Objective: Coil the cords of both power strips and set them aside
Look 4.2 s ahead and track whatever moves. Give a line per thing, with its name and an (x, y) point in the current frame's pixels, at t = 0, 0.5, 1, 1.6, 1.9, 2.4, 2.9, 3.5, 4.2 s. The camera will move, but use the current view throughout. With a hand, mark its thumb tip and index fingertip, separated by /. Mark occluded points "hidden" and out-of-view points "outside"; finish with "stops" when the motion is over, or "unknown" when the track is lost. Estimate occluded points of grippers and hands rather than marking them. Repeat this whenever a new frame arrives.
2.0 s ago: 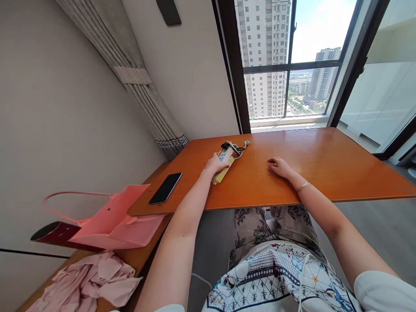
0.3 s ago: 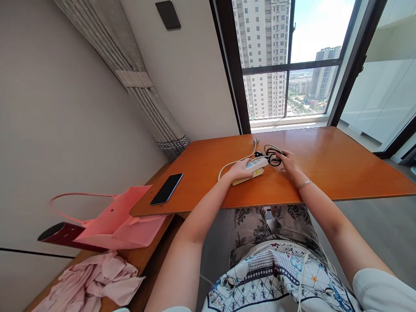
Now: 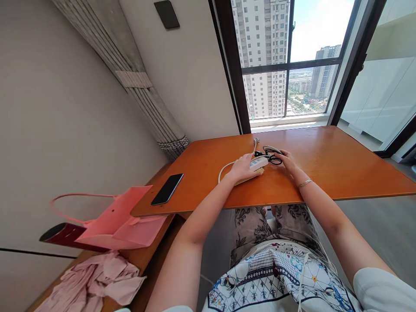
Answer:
yellow power strip with black cord: (252, 176) (242, 173) (255, 174) (251, 176) (254, 176) (261, 171) (262, 170) (264, 170) (254, 174)
white power strip with white cord: (257, 163) (244, 167) (244, 167) (253, 164) (253, 163) (247, 164) (237, 159) stops
left hand: (261, 173)/(257, 155) (268, 159)/(268, 152) (266, 153)/(269, 149) (256, 148)/(253, 143) (261, 164)/(258, 160) (250, 160)/(248, 158) (240, 155)/(239, 155) (254, 151)/(256, 154) (246, 143)/(250, 141)
right hand: (273, 152)/(273, 155) (271, 158)/(271, 156) (272, 156)/(276, 147) (273, 150)/(274, 158) (276, 147)/(275, 154) (287, 144)/(288, 148) (290, 147)/(288, 144) (280, 153)/(276, 150) (294, 143)/(289, 147)

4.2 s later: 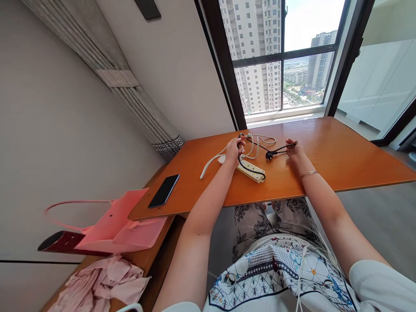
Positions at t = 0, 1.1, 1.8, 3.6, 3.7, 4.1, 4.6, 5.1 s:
yellow power strip with black cord: (251, 171) (248, 175) (247, 177) (248, 176) (248, 176) (248, 176) (250, 181) (244, 172)
left hand: (241, 140)/(245, 138) (220, 132)/(229, 135) (235, 142)/(246, 142) (264, 146)/(262, 144) (264, 148)/(262, 143) (261, 141)/(260, 130) (261, 167)/(271, 168) (265, 191)/(266, 193)
right hand: (291, 137)/(286, 141) (263, 156)/(260, 150) (244, 109)/(238, 116) (253, 107)/(247, 121) (251, 111)/(245, 126) (281, 91)/(280, 68) (296, 91)/(305, 69) (308, 96)/(324, 76)

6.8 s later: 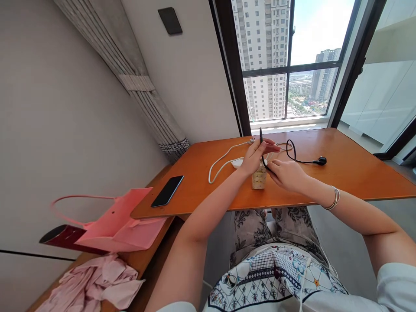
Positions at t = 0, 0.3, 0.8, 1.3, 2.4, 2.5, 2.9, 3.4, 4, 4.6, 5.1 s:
left hand: (268, 141)/(272, 146) (278, 153)/(276, 154) (257, 136)/(266, 150) (258, 134)/(256, 152) (260, 136)/(253, 151) (256, 135)/(251, 151) (249, 132)/(247, 149) (256, 134)/(251, 150) (261, 136)/(259, 149) (258, 138)/(254, 151) (261, 139)/(256, 150)
right hand: (267, 171)/(268, 171) (268, 169)/(270, 161) (274, 145)/(274, 145) (267, 136)/(269, 141) (270, 138)/(269, 150) (270, 145)/(267, 150) (278, 174)/(274, 165) (265, 176)/(263, 175) (257, 143)/(259, 140) (266, 147)/(263, 140) (268, 143)/(266, 147)

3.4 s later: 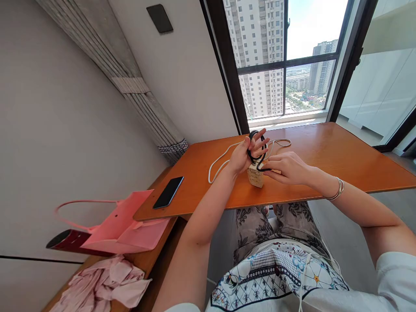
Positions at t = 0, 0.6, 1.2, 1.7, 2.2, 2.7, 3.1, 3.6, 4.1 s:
left hand: (252, 132)/(249, 148) (258, 133)/(256, 147) (255, 136)/(251, 149) (258, 137)/(253, 148) (252, 139)/(249, 148) (254, 137)/(249, 148) (248, 135)/(246, 146) (257, 136)/(260, 142) (261, 134)/(263, 148)
right hand: (263, 173)/(262, 172) (254, 140)/(256, 138) (263, 144)/(260, 138) (265, 140)/(263, 144) (269, 144)/(266, 145) (270, 131)/(271, 141) (271, 175)/(268, 163) (270, 159)/(268, 162) (253, 145)/(252, 138)

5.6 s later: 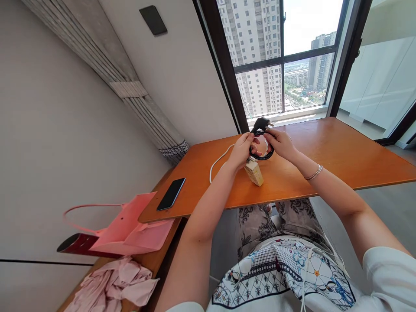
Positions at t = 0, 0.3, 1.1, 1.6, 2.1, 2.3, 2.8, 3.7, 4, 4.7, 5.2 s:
yellow power strip with black cord: (254, 172) (253, 172) (250, 170) (265, 151) (266, 154) (268, 155) (275, 154) (313, 130) stops
left hand: (258, 130)/(255, 137) (253, 126)/(254, 138) (230, 127)/(235, 137) (241, 139)/(242, 148) (255, 149)/(263, 151) (259, 153)/(266, 155) (266, 152)/(268, 154) (264, 166)/(266, 164) (265, 168)/(267, 167) stops
right hand: (262, 134)/(260, 139) (269, 132)/(260, 133) (256, 187)/(255, 171) (277, 151)/(276, 140) (268, 148)/(269, 145) (268, 155)/(269, 150) (275, 154)/(277, 151) (312, 128)/(319, 125) (310, 129)/(322, 131) unknown

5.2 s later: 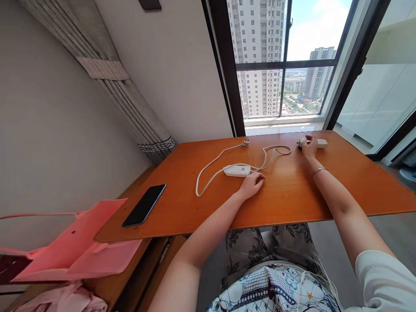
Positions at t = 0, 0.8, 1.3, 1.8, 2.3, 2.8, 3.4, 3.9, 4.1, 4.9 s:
white power strip with white cord: (237, 171) (246, 171) (260, 196) (250, 187) (258, 194) (258, 218) (260, 228) (261, 240) (265, 232) (257, 215)
left hand: (262, 180)/(265, 181) (258, 163)/(258, 169) (257, 167)/(260, 167) (246, 162)/(246, 161) (269, 177)/(276, 166) (275, 185)/(277, 189) (269, 181)/(274, 190) (258, 175)/(252, 187) (250, 169)/(245, 185) (219, 165)/(223, 185)
right hand: (305, 142)/(306, 137) (269, 161)/(266, 157) (273, 172)/(270, 169) (283, 177)/(277, 171) (273, 194)/(265, 185) (274, 191)/(269, 170) (277, 178)/(273, 183) (284, 179)/(275, 174) (287, 168)/(276, 167) (298, 168)/(291, 159)

